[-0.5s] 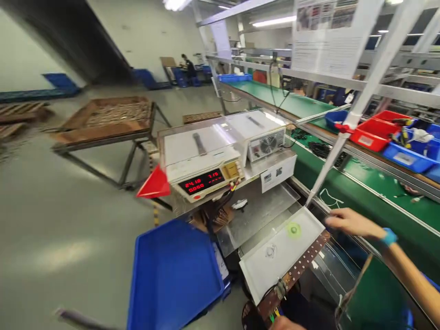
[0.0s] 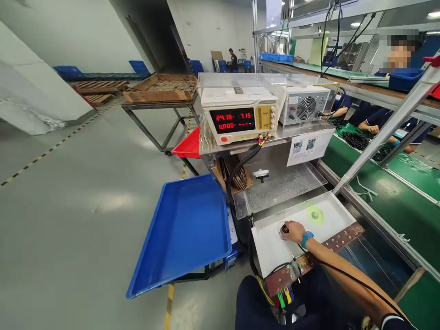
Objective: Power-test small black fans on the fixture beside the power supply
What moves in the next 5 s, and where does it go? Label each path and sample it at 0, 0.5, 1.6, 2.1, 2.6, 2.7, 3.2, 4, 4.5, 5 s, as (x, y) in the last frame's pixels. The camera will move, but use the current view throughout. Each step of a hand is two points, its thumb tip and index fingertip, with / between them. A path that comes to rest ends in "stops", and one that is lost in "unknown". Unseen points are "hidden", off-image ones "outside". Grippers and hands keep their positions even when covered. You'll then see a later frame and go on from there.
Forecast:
small black fan with cable: (285, 229) (287, 233) (289, 242) (286, 238) (285, 239) (284, 243) (281, 248) (283, 238) (285, 236) (286, 235)
right hand: (283, 235)/(286, 228) (290, 239)/(293, 232) (295, 247)/(283, 272) (294, 274)/(295, 271) (271, 255)/(271, 263) (277, 268)/(281, 275) (289, 305)/(291, 299) (294, 306)/(297, 318) (292, 306)/(293, 317) (293, 305)/(290, 315)

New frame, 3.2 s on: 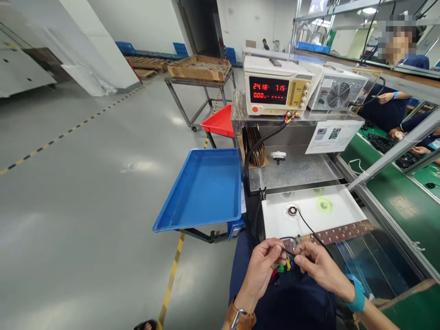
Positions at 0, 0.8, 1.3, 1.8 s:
left hand: (281, 246)/(281, 248) (273, 254)/(273, 254) (280, 272)/(287, 262) (274, 271)/(284, 260)
right hand: (295, 256)/(294, 256) (294, 267)/(296, 278) (292, 268)/(291, 277) (293, 268)/(289, 276)

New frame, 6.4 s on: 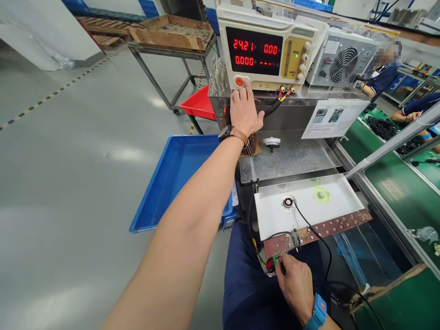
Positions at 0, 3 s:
left hand: (268, 110)/(248, 85) (275, 157)/(272, 150)

